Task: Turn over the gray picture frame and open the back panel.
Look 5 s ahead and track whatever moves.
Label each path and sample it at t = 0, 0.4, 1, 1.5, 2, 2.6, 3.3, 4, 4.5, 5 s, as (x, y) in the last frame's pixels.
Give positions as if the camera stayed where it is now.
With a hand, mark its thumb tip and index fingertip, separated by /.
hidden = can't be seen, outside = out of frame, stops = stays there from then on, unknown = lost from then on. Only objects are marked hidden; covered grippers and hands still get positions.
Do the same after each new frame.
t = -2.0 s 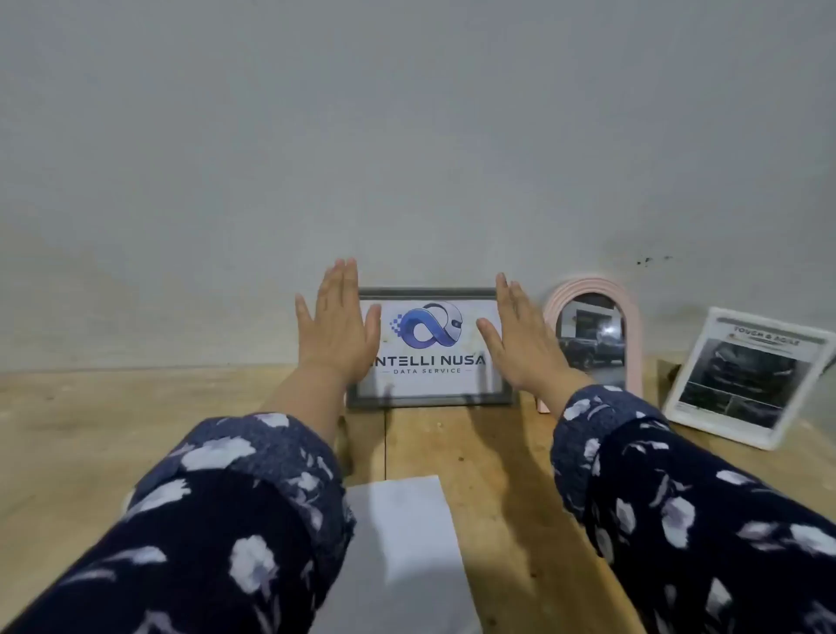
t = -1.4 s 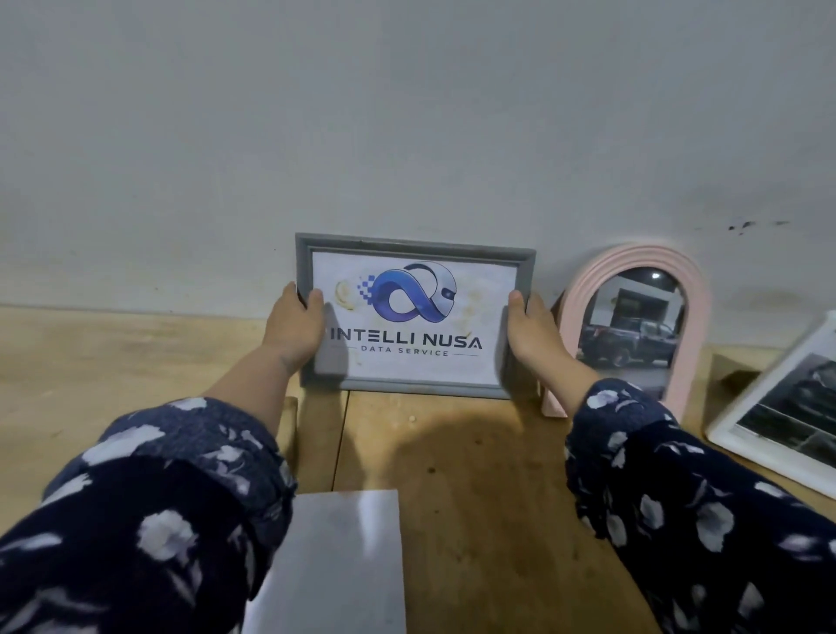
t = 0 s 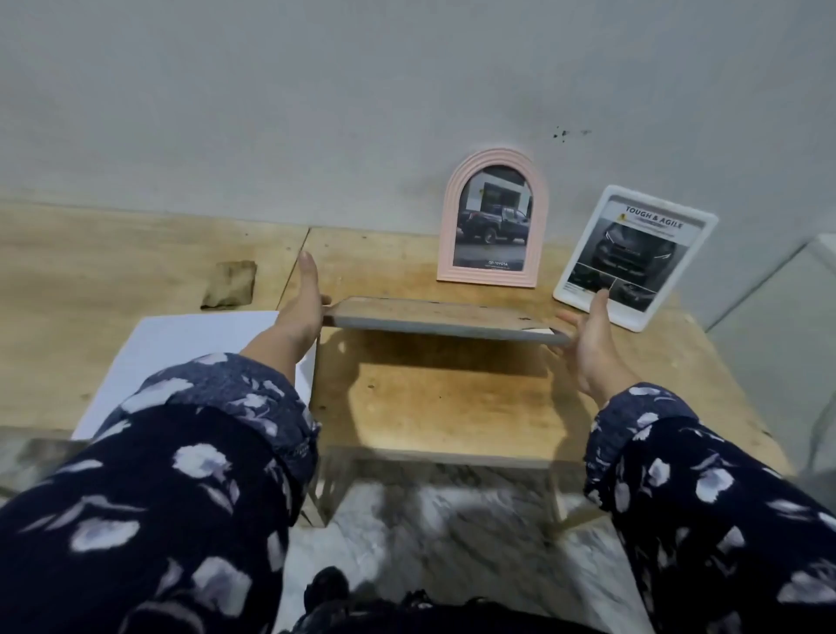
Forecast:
gray picture frame: (447, 323) (447, 366) (440, 371) (446, 368) (453, 355) (459, 352) (449, 368) stops
brown speckled back panel: (444, 314) (444, 362) (433, 368) (435, 367) (441, 355) (443, 352) (441, 363) stops
left hand: (302, 245)/(338, 302) (355, 328)/(343, 361) (507, 397)/(483, 356) (520, 398)/(505, 368) (526, 398)/(510, 388) (533, 410)/(514, 387) (502, 430)/(485, 362) (449, 406)/(435, 361) (449, 406)/(433, 363) (449, 415)/(435, 369)
right hand: (605, 286)/(552, 310) (567, 340)/(541, 359) (546, 410)/(539, 402) (555, 414)/(543, 397) (558, 413)/(547, 396) (550, 394)/(554, 370) (552, 388)/(532, 376) (499, 406)/(494, 362) (477, 406)/(450, 365) (477, 406)/(447, 376)

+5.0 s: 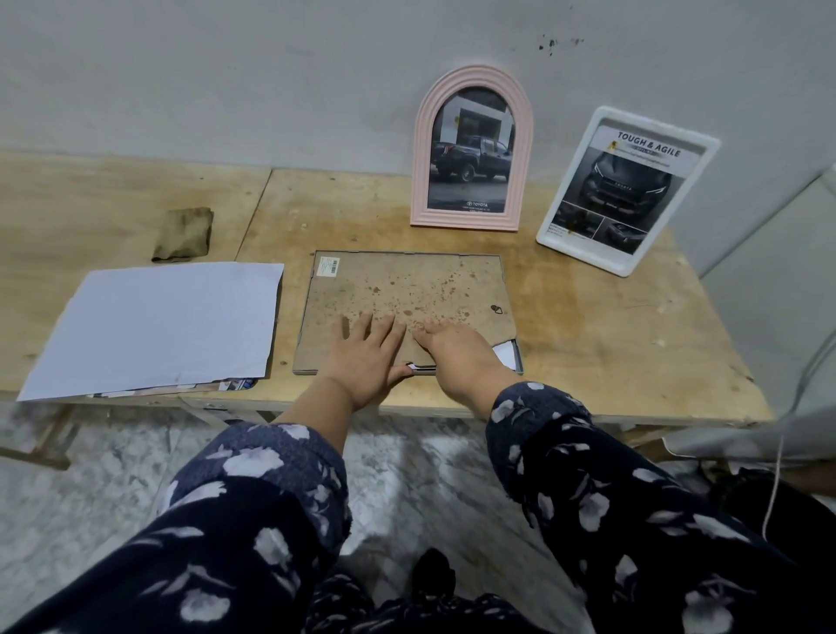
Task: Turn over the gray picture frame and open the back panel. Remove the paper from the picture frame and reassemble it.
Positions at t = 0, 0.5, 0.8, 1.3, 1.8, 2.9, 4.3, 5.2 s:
brown speckled back panel: (408, 309) (407, 306) (408, 305) (405, 309) (397, 311) (597, 311) (648, 359) (632, 355)
white sheet with Intelli Nusa logo: hidden hidden hidden hidden hidden (401, 323) (436, 323) (386, 303)
left hand: (414, 363)/(401, 316) (413, 363)/(395, 310) (398, 352)/(395, 303) (330, 348)/(356, 299) (320, 352)/(346, 301) (533, 333)/(558, 294) (491, 357)/(475, 325) (379, 365)/(360, 318)
right hand: (444, 353)/(414, 323) (440, 351)/(414, 333) (447, 347)/(417, 324) (488, 348)/(448, 296) (484, 353)/(458, 301) (705, 360)/(659, 310) (609, 363)/(565, 323) (432, 340)/(428, 338)

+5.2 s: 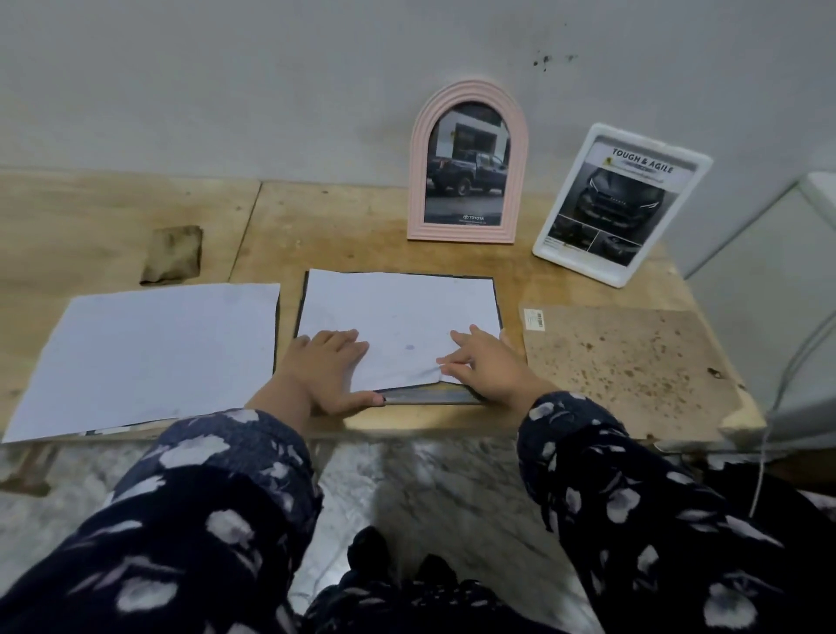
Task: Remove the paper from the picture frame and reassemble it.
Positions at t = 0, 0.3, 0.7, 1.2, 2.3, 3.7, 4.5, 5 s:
white sheet with Intelli Nusa logo: (398, 329) (399, 317) (378, 311) (198, 305) outside outside stops
plain white sheet of paper: (154, 356) (154, 356) (154, 356) (154, 356) (154, 356) (168, 349) (239, 326) (396, 334)
left hand: (392, 393)/(366, 340) (324, 355)/(359, 317) (289, 344)/(333, 293) (47, 379)/(90, 310) outside (78, 356)/(53, 334) (83, 304)/(98, 293) (298, 314)/(296, 292)
right hand: (441, 361)/(435, 357) (456, 313)/(459, 304) (478, 309)/(477, 272) (289, 283)/(282, 244) (1, 264)/outside (227, 342)/(255, 321) (309, 292)/(312, 260) (473, 309)/(471, 282)

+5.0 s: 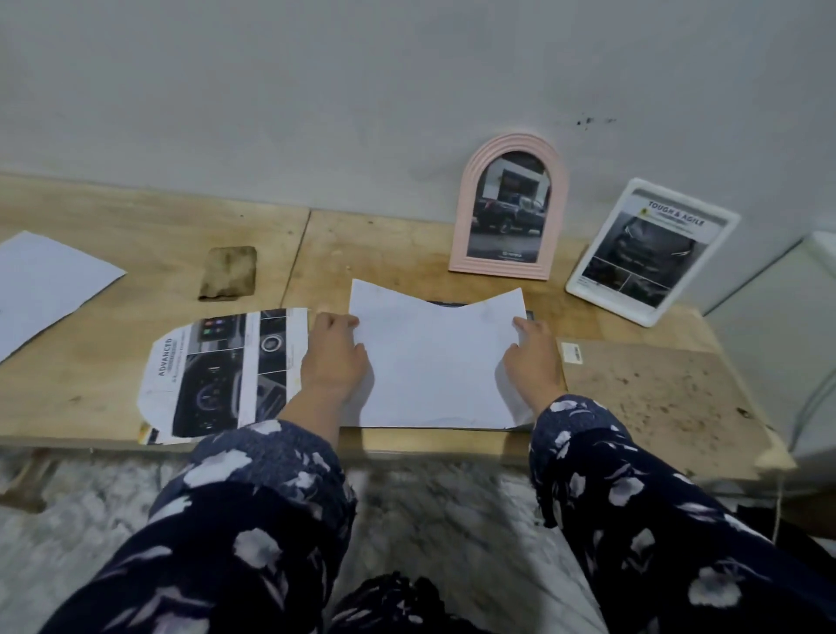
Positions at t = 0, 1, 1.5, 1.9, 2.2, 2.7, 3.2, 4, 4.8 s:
brown speckled back panel: (664, 405) (664, 405) (664, 405) (660, 408) (655, 408) (646, 384) (494, 364) (449, 359) (450, 363)
plain white sheet of paper: (435, 363) (435, 373) (410, 362) (358, 346) stops
left hand: (357, 340)/(354, 319) (394, 369)/(369, 335) (464, 346)/(456, 323) (619, 394)/(599, 379) (635, 403)/(596, 385) (602, 357)/(564, 340) (432, 351)/(410, 332) (389, 345)/(369, 330) (420, 359)/(365, 335)
right hand: (522, 344)/(519, 318) (495, 366)/(508, 342) (565, 358)/(570, 333) (728, 400)/(737, 379) (758, 419)/(752, 397) (740, 379)/(744, 363) (573, 349)/(586, 330) (512, 344)/(538, 326) (510, 346)/(533, 331)

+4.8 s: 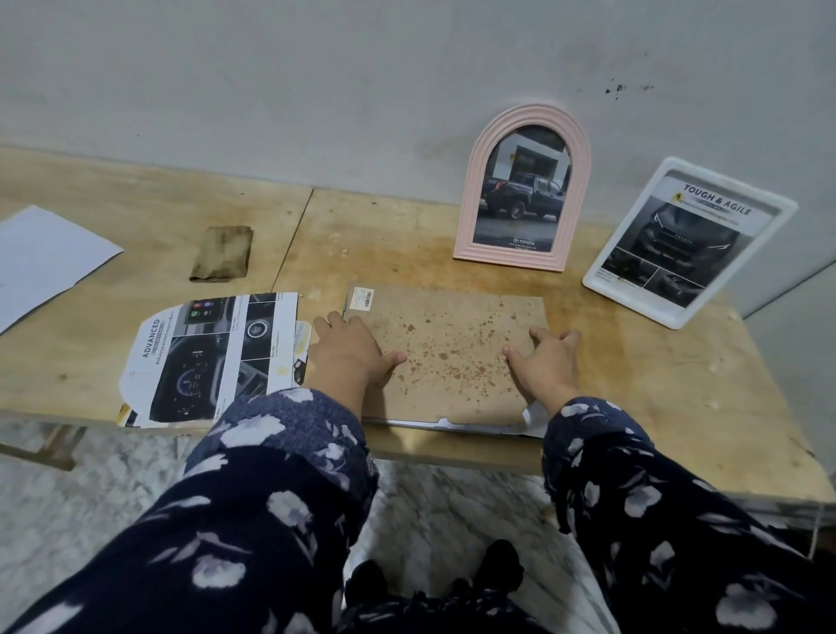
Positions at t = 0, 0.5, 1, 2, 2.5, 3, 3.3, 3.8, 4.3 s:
left hand: (406, 352)/(351, 323) (412, 353)/(349, 319) (413, 354)/(347, 314) (443, 340)/(419, 278) (446, 353)/(422, 285) (446, 350)/(422, 289) (446, 351)/(421, 290) (446, 352)/(422, 291) (412, 370)/(392, 311)
right hand: (507, 343)/(536, 327) (530, 357)/(537, 336) (532, 383)/(534, 338) (493, 327)/(514, 294) (493, 335)/(512, 303) (491, 334)/(512, 301) (487, 349)/(509, 306) (485, 353)/(506, 313) (466, 360)/(474, 325)

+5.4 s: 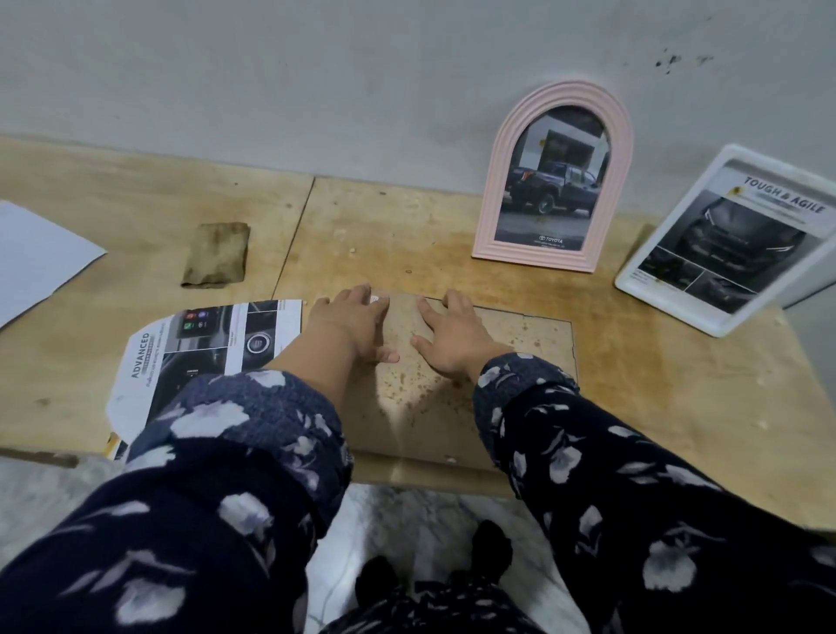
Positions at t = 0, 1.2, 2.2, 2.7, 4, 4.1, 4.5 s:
gray picture frame: (451, 379) (451, 379) (451, 379) (451, 379) (459, 373) (460, 372) (481, 323)
left hand: (399, 354)/(387, 289) (411, 360)/(384, 291) (470, 447)/(449, 349) (413, 423)/(407, 354) (357, 400)/(331, 363) (358, 398)/(335, 367) (285, 264)/(337, 298)
right hand: (410, 335)/(422, 294) (416, 337)/(419, 297) (504, 453)/(519, 372) (467, 439)/(467, 364) (547, 408)/(569, 380) (545, 408)/(564, 378) (681, 316)/(631, 329)

